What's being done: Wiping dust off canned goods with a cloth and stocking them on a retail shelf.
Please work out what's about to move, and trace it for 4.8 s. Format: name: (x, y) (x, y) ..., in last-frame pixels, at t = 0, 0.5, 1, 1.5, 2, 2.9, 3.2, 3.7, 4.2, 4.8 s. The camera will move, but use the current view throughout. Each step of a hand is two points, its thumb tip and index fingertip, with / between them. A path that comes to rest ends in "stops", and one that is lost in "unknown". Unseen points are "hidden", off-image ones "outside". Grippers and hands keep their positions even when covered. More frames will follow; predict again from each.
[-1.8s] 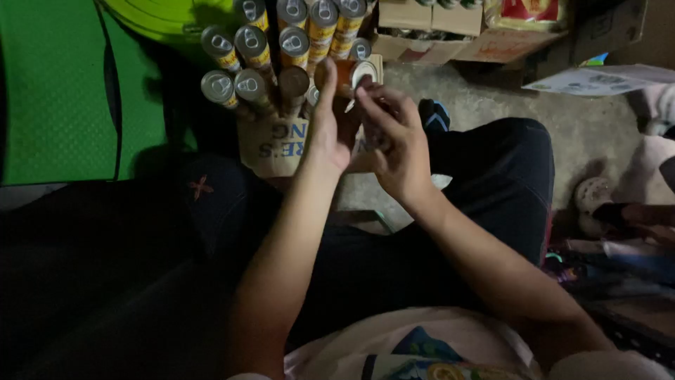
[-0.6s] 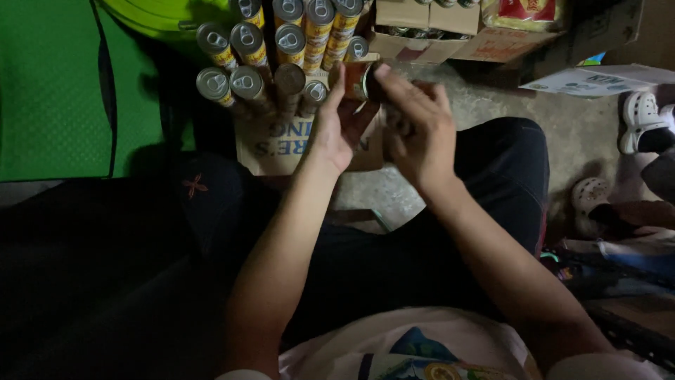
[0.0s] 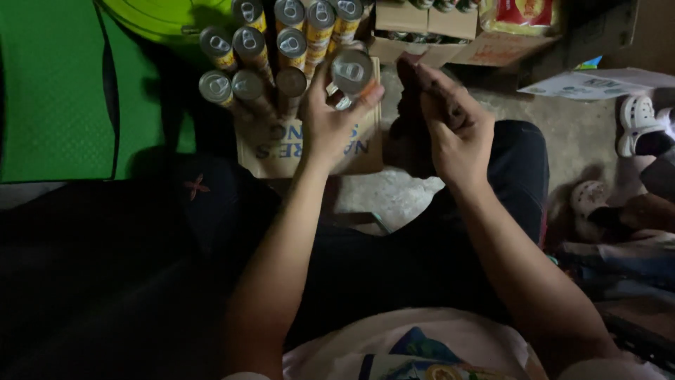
yellow and orange pull-tab can: (353, 77) (363, 84) (367, 82) (363, 82) (360, 91) (383, 82) (387, 95) (401, 95) (419, 76) outside
brown cloth: (413, 116) (383, 132) (383, 133) (388, 124) (391, 113) (423, 139) (418, 152) (421, 151) (436, 138) (495, 71)
left hand: (382, 94)/(356, 56) (374, 109)/(376, 57) (375, 99)/(377, 53) (376, 107)/(370, 56) (383, 115)/(376, 61) (382, 87)/(373, 58) (367, 83)/(373, 76) (406, 101)/(388, 79) (419, 107)/(397, 64) (493, 20)/outside
right hand: (429, 120)/(424, 75) (381, 142)/(361, 103) (381, 141)/(372, 105) (388, 137)/(370, 101) (397, 126)/(379, 78) (433, 106)/(443, 104) (407, 112)/(413, 102) (408, 117)/(416, 103) (423, 107)/(436, 91) (492, 32)/(509, 6)

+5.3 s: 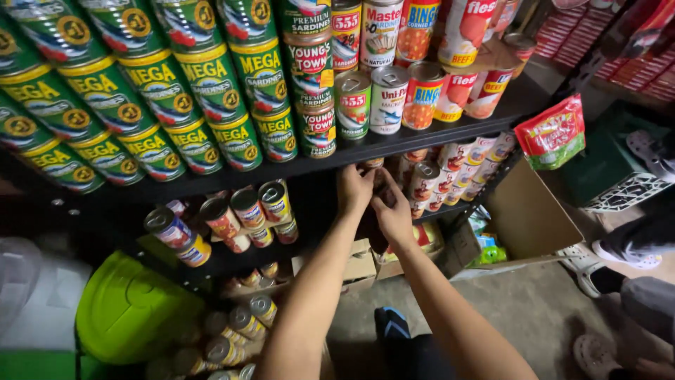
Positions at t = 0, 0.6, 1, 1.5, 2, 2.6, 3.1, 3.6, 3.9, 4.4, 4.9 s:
brown cloth: (373, 224) (369, 220) (370, 229) (370, 238) (326, 287) (303, 336) (321, 304) (308, 305) (306, 296) (291, 302) (278, 332)
left hand: (377, 171)/(362, 157) (375, 173)/(358, 163) (371, 175)/(360, 164) (359, 187)/(357, 181) (315, 272)/(312, 262) (254, 349)/(251, 337) (290, 300)/(286, 293) (290, 290)/(293, 295) (291, 301)/(292, 293) (270, 297)/(261, 291) (251, 318)/(244, 311)
right hand: (371, 201)/(379, 170) (367, 195)/(372, 175) (363, 207)/(373, 186) (363, 210)/(370, 190) (328, 240)/(325, 244) (290, 308)/(288, 313) (305, 284)/(331, 278) (306, 272)/(302, 282) (310, 264)/(303, 273) (298, 300)/(301, 292) (309, 333)/(313, 327)

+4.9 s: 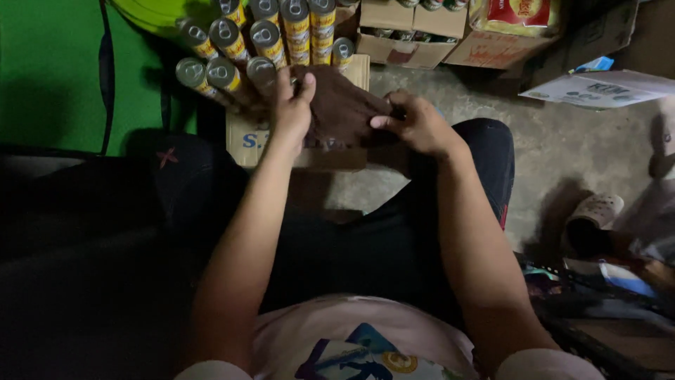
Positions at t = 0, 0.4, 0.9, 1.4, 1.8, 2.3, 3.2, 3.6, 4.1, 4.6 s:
brown cloth: (340, 108) (435, 141) (464, 166) (481, 159) (477, 159) (474, 159) (512, 107) (430, 142) (579, 114) (456, 232)
left hand: (312, 76)/(302, 65) (371, 109)/(387, 115) (409, 139)/(410, 140) (404, 148)/(421, 141) (407, 164)/(427, 155) (421, 188)/(439, 173) (489, 118)/(508, 74) (372, 103)/(398, 58) (474, 93)/(438, 91) (376, 281)/(392, 257)
right hand: (378, 125)/(384, 119) (473, 126)/(466, 108) (497, 202)/(519, 198) (562, 178)/(547, 180) (546, 183)/(540, 180) (541, 185)/(534, 180) (545, 193)/(592, 151) (539, 176)/(536, 156) outside (512, 341)/(506, 315)

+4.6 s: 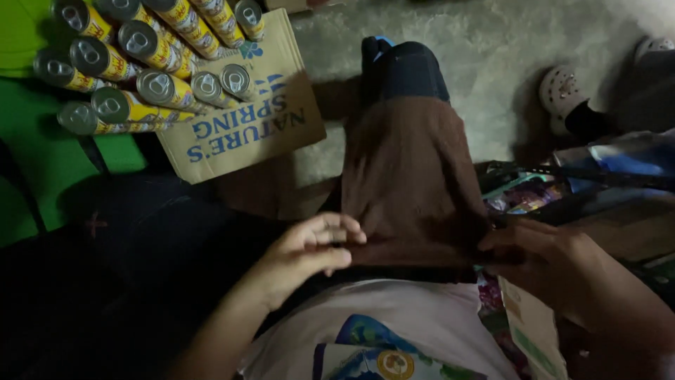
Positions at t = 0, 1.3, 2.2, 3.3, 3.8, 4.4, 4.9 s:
brown cloth: (411, 185) (401, 145) (399, 136) (387, 132) (386, 133) (339, 112) (348, 8)
yellow and orange pull-tab can: (250, 19) (250, 19) (250, 19) (250, 19) (250, 19) (250, 19) (245, 34)
left hand: (343, 260)/(356, 231) (348, 112)/(338, 115) (341, 117)/(330, 113) (340, 105)/(418, 103) (327, 97)/(396, 91) (330, 88)/(342, 81) (276, 35)/(276, 4)
right hand: (498, 274)/(486, 250) (457, 114)/(464, 118) (460, 112)/(454, 129) (339, 193)/(333, 169) (410, 103)/(422, 95) (345, 118)/(338, 96) (358, 16)/(347, 10)

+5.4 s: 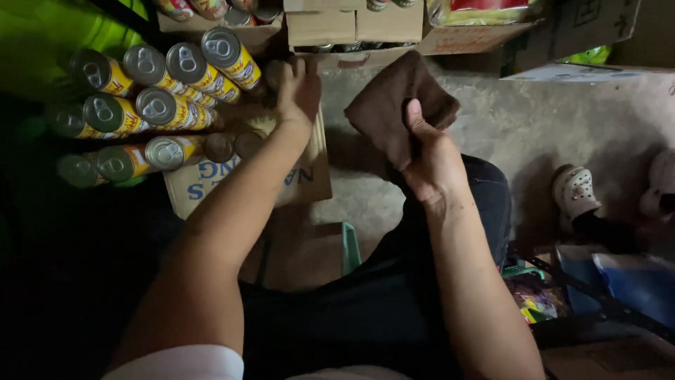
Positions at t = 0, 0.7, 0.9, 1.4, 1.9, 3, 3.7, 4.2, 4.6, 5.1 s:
brown cloth: (399, 106) (412, 108) (399, 109) (269, 222) (249, 195) (261, 204) (257, 240) (252, 235) (288, 174) (349, 190)
yellow and orange pull-tab can: (278, 76) (334, 135) (308, 177) hidden hidden hidden (221, 189) (229, 181) (261, 199) (247, 199)
left hand: (293, 68)/(296, 54) (335, 140)/(319, 120) (314, 167)/(324, 156) (298, 169)/(316, 174) (283, 168)/(310, 160) (256, 163)/(294, 143) (227, 158)/(267, 155) (229, 153)/(268, 163) (241, 155)/(287, 129) (256, 171)/(291, 136)
right hand: (417, 108)/(407, 93) (438, 99)/(428, 88) (419, 101)/(408, 91) (281, 247)/(248, 207) (271, 218)/(246, 172) (278, 230)/(244, 182) (267, 266)/(237, 226) (267, 261)/(235, 218) (292, 223)/(285, 180) (347, 197)/(358, 173)

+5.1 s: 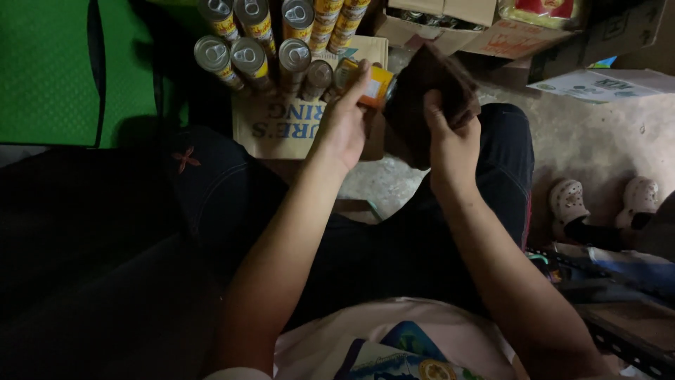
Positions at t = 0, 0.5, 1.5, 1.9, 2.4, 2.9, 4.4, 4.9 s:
brown cloth: (430, 100) (402, 113) (395, 101) (391, 97) (432, 134) (433, 109) (440, 103) (419, 128)
yellow and orange pull-tab can: (366, 84) (363, 84) (351, 89) (350, 86) (356, 73) (379, 94) (372, 78) (378, 70)
left hand: (363, 72)/(377, 61) (355, 74)/(374, 73) (336, 75)/(358, 78) (342, 72)/(361, 77) (328, 61)/(364, 50) (384, 117)/(379, 66) (388, 96)/(373, 55) (355, 71)/(377, 72)
right hand: (432, 102)/(438, 88) (404, 127)/(395, 96) (396, 133)/(389, 84) (395, 122)/(390, 76) (454, 125)/(436, 116) (426, 115)/(431, 85) (455, 90)/(456, 78) (418, 108)/(409, 99)

